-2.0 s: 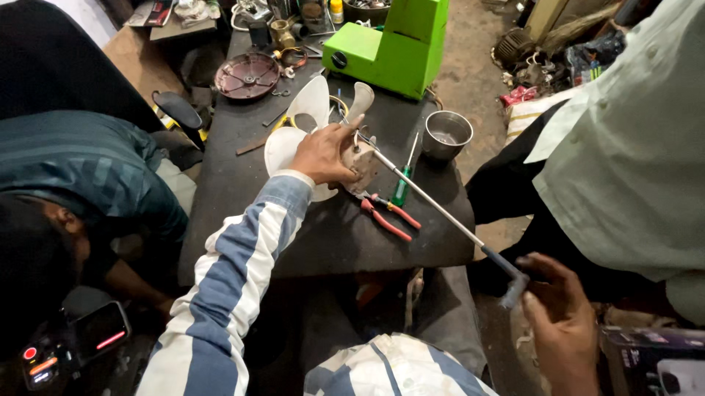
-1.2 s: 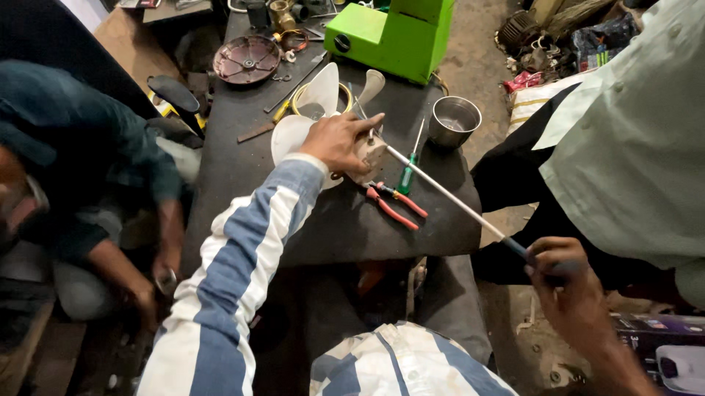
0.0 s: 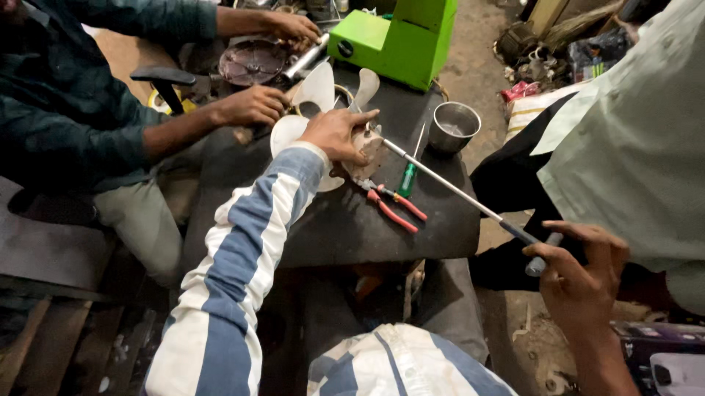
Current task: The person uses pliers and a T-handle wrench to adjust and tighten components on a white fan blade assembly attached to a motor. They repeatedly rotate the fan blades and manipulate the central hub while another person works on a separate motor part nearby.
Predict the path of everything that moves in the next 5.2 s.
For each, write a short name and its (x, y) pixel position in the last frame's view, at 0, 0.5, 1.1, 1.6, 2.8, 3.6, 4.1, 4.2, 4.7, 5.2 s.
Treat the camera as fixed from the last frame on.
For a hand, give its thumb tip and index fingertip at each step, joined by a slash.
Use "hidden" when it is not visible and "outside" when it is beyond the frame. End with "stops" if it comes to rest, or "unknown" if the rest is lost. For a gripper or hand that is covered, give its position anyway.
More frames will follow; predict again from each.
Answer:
T-handle socket wrench: (467, 198) (462, 187) (460, 182) (459, 180) (466, 184) stops
left hand: (361, 165)/(376, 111) (349, 159)/(363, 108) (348, 160)/(361, 107) (351, 159)/(364, 107) (352, 161)/(367, 112) stops
right hand: (549, 255)/(534, 245) (540, 247)/(507, 227) (545, 220)/(563, 186) (543, 237)/(523, 215) (539, 226)/(556, 196) (561, 226)/(549, 211) (534, 232)/(531, 222) (532, 225)/(541, 207) (551, 234)/(542, 217) (555, 232)/(554, 209)

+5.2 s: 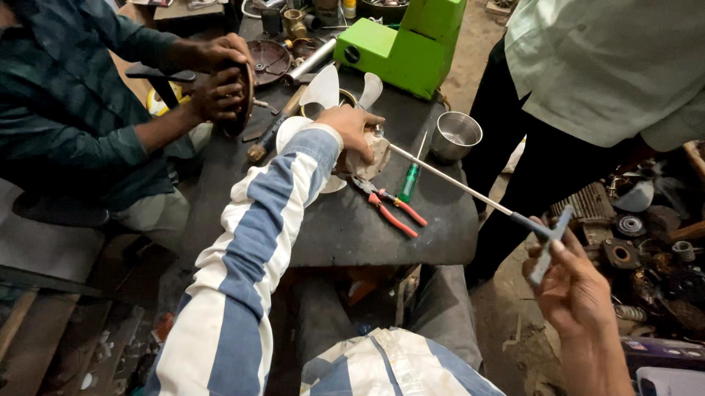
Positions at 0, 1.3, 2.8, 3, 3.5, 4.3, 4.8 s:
T-handle socket wrench: (474, 192) (474, 194) (468, 196) (470, 196) (467, 199) (472, 209) (477, 207)
right hand: (555, 244)/(554, 222) (564, 250)/(561, 237) (546, 252)/(538, 241) (537, 253)/(546, 235) (540, 248)/(541, 218) (554, 259)/(544, 253) (556, 262)/(562, 236)

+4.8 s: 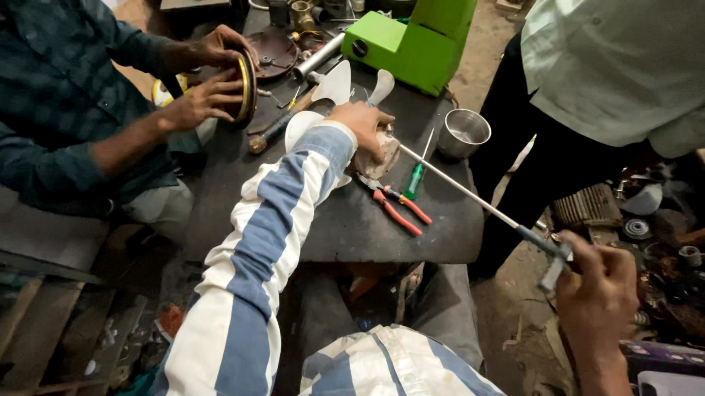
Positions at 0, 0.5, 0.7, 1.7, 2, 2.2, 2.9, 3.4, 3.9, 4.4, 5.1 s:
fan motor with white blades: (355, 129) (354, 125) (354, 126) (355, 131) (352, 130) (353, 128) (349, 131) (354, 133) (350, 134) (350, 136) (341, 189)
T-handle socket wrench: (483, 202) (477, 203) (479, 205) (472, 210) (482, 210) (465, 214) (466, 222) (454, 245) (446, 300) (451, 315) (511, 260)
left hand: (377, 162)/(390, 117) (376, 160)/(388, 116) (377, 161)/(390, 118) (376, 166)/(390, 124) (374, 163)/(389, 122) (370, 162)/(386, 120) (365, 166)/(384, 123) (373, 174)/(390, 132) (369, 173)/(387, 129) (364, 155)/(376, 112) (323, 172)/(325, 156)
right hand: (562, 259)/(569, 233) (565, 251)/(550, 244) (551, 259)/(549, 252) (539, 253)/(524, 246) (532, 258)/(541, 248) (530, 256)/(549, 248) (467, 252)/(468, 236) (462, 283)/(453, 276) (466, 352)/(467, 326) (494, 385)/(476, 359) (572, 313)/(542, 302)

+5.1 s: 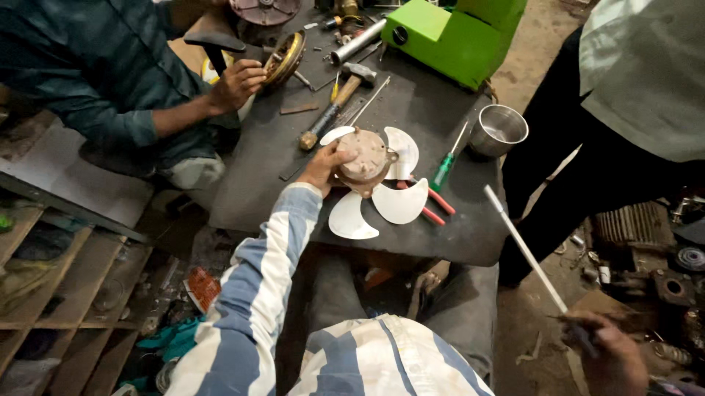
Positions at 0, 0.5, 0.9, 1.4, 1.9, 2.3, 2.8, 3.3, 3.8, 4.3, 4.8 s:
fan motor with white blades: (367, 174) (368, 178) (341, 143) (360, 145) (366, 144) (366, 139) (362, 137) (363, 119) (363, 118) (364, 114) (365, 113)
T-handle socket wrench: (538, 268) (517, 150) (543, 172) (521, 229) (506, 227) (486, 223) (490, 221) (491, 200) (501, 188) (501, 180) (496, 174)
left hand: (351, 154)/(355, 138) (365, 165)/(347, 138) (378, 178)/(351, 104) (400, 182)/(391, 106) (410, 184)/(397, 104) (403, 176)/(394, 98) (401, 174)/(394, 96) (391, 158)/(391, 80) (389, 150)/(387, 77) (392, 147)/(392, 74) (390, 144)/(391, 69)
right hand: (598, 333)/(565, 316) (578, 192)/(591, 179) (631, 201)/(638, 205) (591, 273)/(598, 273) (574, 271)/(578, 271) (559, 276)/(542, 262) (547, 277)/(555, 268) (555, 271)/(556, 237) (550, 253)/(599, 216) (558, 235)/(555, 230) (575, 237)/(583, 209)

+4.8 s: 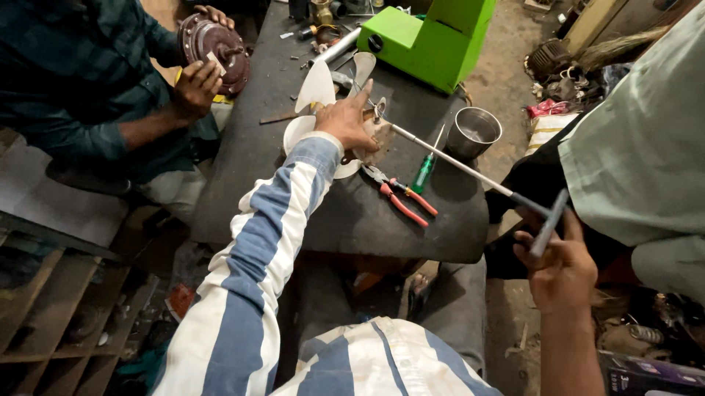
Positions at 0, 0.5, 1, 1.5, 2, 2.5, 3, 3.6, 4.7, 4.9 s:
T-handle socket wrench: (476, 174) (472, 182) (469, 185) (465, 181) (471, 189) (469, 190) (465, 190) (474, 190) (477, 203) (489, 206)
right hand: (553, 230)/(558, 203) (546, 233)/(547, 216) (534, 235)/(534, 215) (533, 240)/(523, 219) (539, 242)/(554, 217) (546, 240)/(544, 226) (520, 245)/(558, 222) (535, 254)/(536, 248) (522, 265)/(522, 275) (539, 270)/(531, 264)

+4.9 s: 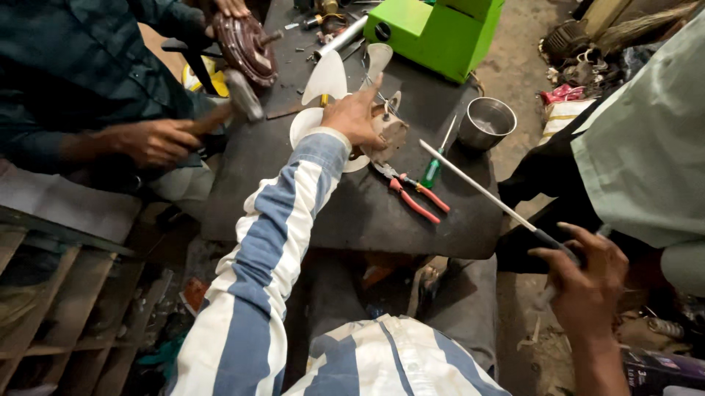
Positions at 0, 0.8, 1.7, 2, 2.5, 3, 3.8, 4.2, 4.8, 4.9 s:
fan motor with white blades: (354, 113) (362, 121) (370, 132) (375, 138) (400, 163) (400, 170) (367, 173) (325, 165) (308, 148) (309, 145)
T-handle socket wrench: (498, 202) (432, 153) (415, 180) (415, 180) (415, 180) (415, 180) (415, 180) (415, 180) (472, 197) (469, 207)
left hand: (379, 148)/(376, 72) (399, 163)/(398, 85) (400, 176)/(415, 99) (405, 178)/(423, 103) (425, 202)/(447, 146) (419, 199)/(447, 148) (393, 205)/(401, 146) (365, 199)/(343, 122) (340, 185)/(328, 105) (340, 183)/(329, 103)
right hand: (549, 267)/(541, 261) (442, 200)/(435, 171) (425, 162)/(427, 160) (427, 165)/(421, 170) (437, 200)/(437, 197) (433, 204)/(425, 207) (426, 215)/(426, 200) (422, 207)/(412, 194) (529, 227)/(539, 227) (542, 241)/(553, 242)

